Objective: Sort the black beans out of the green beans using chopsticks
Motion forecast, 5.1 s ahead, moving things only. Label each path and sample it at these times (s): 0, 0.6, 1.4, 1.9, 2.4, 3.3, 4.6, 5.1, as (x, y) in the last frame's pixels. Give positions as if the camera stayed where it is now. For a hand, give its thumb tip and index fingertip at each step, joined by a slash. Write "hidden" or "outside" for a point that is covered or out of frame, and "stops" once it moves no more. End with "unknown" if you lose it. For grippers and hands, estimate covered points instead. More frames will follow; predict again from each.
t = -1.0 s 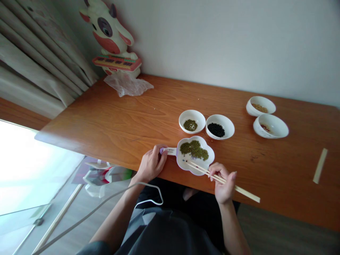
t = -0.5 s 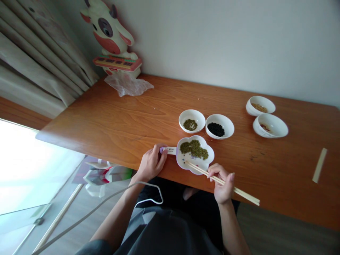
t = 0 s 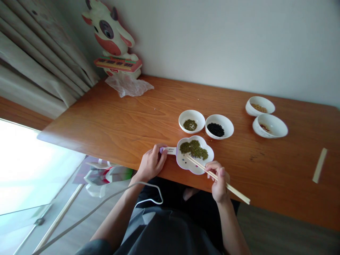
pair of wooden chopsticks: (218, 179) (213, 184) (216, 183) (237, 172) (225, 147) (231, 173) (233, 174) (229, 176)
left hand: (165, 152)/(166, 147) (166, 152)/(166, 147) (166, 152)/(166, 147) (166, 152)/(166, 148) (166, 152)/(166, 148) (185, 113)/(185, 111) (180, 121)/(171, 127) (179, 136)/(170, 142)
right hand: (209, 172)/(207, 163) (206, 176)/(200, 175) (206, 178)/(205, 168) (232, 165)/(237, 157) (220, 140)/(222, 133) (225, 164)/(225, 156) (253, 174)/(226, 170) (248, 175)/(219, 170)

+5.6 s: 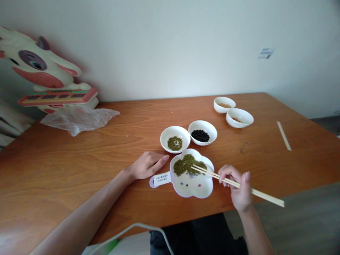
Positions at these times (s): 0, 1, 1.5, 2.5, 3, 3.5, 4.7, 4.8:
pair of wooden chopsticks: (236, 184) (230, 188) (232, 189) (232, 189) (231, 189) (234, 188) (236, 189) (238, 189)
right hand: (248, 174)/(222, 182) (235, 180)/(215, 185) (240, 182)/(217, 186) (244, 185)/(216, 186) (232, 178)/(215, 184) (244, 180)/(218, 185) (250, 183)/(220, 185) (253, 182)/(221, 184)

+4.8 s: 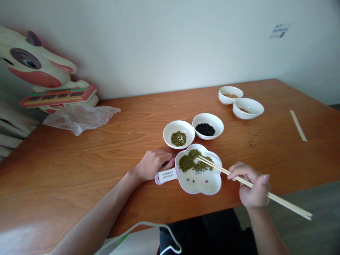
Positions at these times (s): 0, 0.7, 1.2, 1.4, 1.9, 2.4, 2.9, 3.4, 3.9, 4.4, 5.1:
pair of wooden chopsticks: (250, 185) (229, 162) (257, 199) (249, 194) (250, 203) (244, 203) (245, 204) (267, 193) (253, 207) (249, 208) (241, 208)
right hand: (268, 179)/(231, 180) (239, 152)/(212, 157) (272, 189)/(235, 196) (257, 181)/(228, 190) (273, 200)/(226, 197) (258, 199)/(222, 199) (258, 196)/(222, 198) (319, 199)/(244, 181) (277, 206)/(226, 201) (261, 201)/(224, 200) (246, 202)/(220, 199)

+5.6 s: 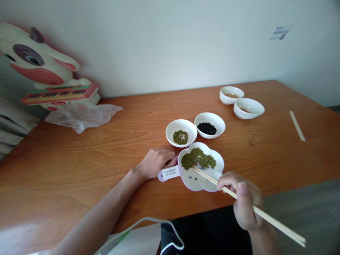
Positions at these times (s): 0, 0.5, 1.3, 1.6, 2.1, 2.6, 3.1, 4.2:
pair of wooden chopsticks: (241, 200) (248, 203) (244, 204) (235, 200) (239, 202) (253, 207) (240, 197) (242, 189)
right hand: (239, 186)/(219, 191) (251, 190)/(223, 194) (225, 187)/(221, 196) (219, 186)/(215, 192) (223, 186)/(215, 191) (241, 187)/(224, 195) (229, 180)/(218, 186) (243, 178)/(231, 188)

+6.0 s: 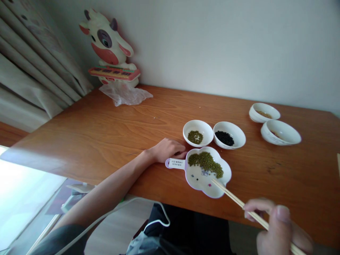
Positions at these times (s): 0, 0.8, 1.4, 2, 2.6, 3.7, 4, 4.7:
pair of wooden chopsticks: hidden (247, 199) (247, 201) (248, 202) (245, 202) (238, 197) (240, 197) (253, 193)

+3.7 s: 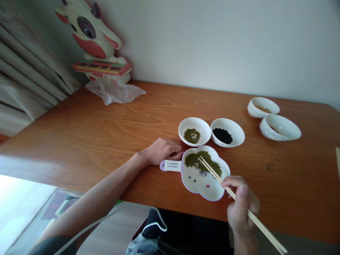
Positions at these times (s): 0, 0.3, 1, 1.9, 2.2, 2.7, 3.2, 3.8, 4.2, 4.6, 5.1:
pair of wooden chopsticks: (237, 200) (240, 199) (254, 196) (235, 202) (234, 200) (232, 198) (232, 197) (230, 195) (230, 196) (231, 200) (238, 206)
right hand: (243, 188)/(223, 188) (248, 190)/(225, 188) (274, 191)/(236, 183) (250, 205)/(217, 195) (247, 199)/(216, 193) (243, 198)/(213, 190) (242, 194)/(214, 189) (233, 186)/(213, 186) (235, 188)/(214, 189) (248, 198)/(218, 196) (248, 198)/(219, 198)

